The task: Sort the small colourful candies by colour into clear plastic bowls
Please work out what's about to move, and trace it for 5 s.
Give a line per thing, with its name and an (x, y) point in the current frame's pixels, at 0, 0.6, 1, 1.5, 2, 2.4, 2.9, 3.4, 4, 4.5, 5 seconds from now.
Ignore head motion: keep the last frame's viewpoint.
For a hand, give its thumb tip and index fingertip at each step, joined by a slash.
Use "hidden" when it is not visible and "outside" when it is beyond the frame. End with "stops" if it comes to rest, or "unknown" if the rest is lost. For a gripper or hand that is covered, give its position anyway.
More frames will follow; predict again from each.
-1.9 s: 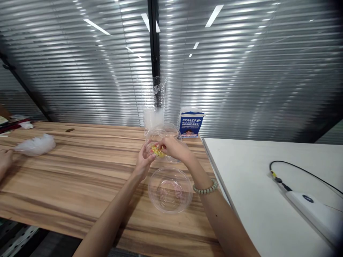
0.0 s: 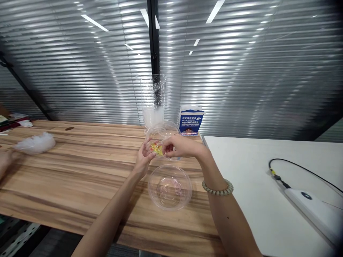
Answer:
left hand: (156, 153)/(151, 139) (155, 151)/(150, 139) (150, 148)/(147, 137) (151, 148)/(147, 137) (151, 148)/(147, 137) (150, 151)/(148, 136) (150, 151)/(148, 136) (151, 155)/(150, 137) (152, 155)/(151, 138) (151, 152)/(150, 138) (151, 150)/(149, 137)
right hand: (167, 155)/(165, 157) (166, 164)/(162, 167) (170, 179)/(168, 181) (173, 178)/(170, 181) (174, 179)/(172, 183) (162, 146)/(160, 148) (160, 139)/(157, 142) (161, 148)/(157, 154) (157, 148)/(149, 152) (155, 139)/(154, 141) (166, 147)/(161, 149)

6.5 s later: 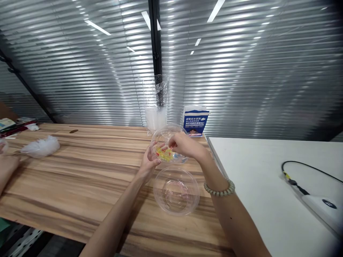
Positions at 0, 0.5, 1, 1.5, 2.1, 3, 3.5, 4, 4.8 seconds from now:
right hand: (176, 148)/(172, 152) (167, 153)/(163, 154) (168, 152)/(165, 155) (170, 149)/(166, 151) (175, 149)/(168, 152) (167, 148)/(164, 150) (165, 147)/(162, 149) (166, 148)/(166, 149) (167, 158)/(168, 161)

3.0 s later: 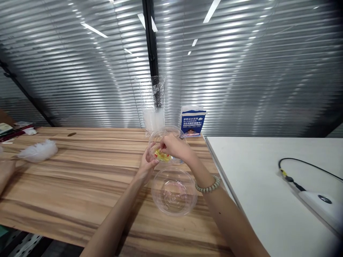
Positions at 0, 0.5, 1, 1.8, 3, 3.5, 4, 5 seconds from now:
right hand: (164, 149)/(162, 151) (162, 148)/(160, 150) (164, 149)/(163, 150) (165, 159)/(166, 162) (164, 150)/(160, 153) (168, 149)/(165, 153) (164, 151)/(160, 152) (165, 148)/(162, 150)

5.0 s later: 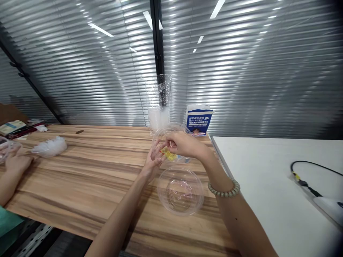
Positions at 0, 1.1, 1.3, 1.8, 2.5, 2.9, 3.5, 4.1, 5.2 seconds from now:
right hand: (171, 147)/(169, 149) (177, 152)/(172, 154) (178, 152)/(173, 153) (177, 153)/(173, 153) (173, 153)/(172, 155) (173, 154)/(173, 156) (174, 152)/(168, 152) (167, 150)/(167, 151) (184, 141)/(177, 143)

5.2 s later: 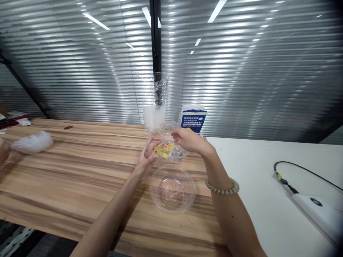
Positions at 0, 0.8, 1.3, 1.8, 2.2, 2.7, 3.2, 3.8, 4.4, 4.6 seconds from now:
right hand: (178, 140)/(171, 142) (173, 148)/(170, 152) (171, 147)/(169, 151) (170, 146)/(168, 149) (171, 153)/(171, 154) (172, 150)/(168, 154) (171, 150)/(168, 154) (170, 154)/(166, 152) (166, 147)/(159, 149) (163, 148)/(159, 152)

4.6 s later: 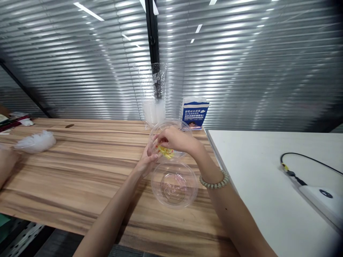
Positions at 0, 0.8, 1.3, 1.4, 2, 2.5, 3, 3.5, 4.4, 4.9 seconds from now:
right hand: (164, 143)/(160, 148) (166, 144)/(165, 148) (165, 146)/(166, 150) (166, 146)/(166, 150) (170, 148)/(166, 151) (166, 154)/(161, 151) (166, 141)/(163, 143) (172, 138)/(165, 142) unknown

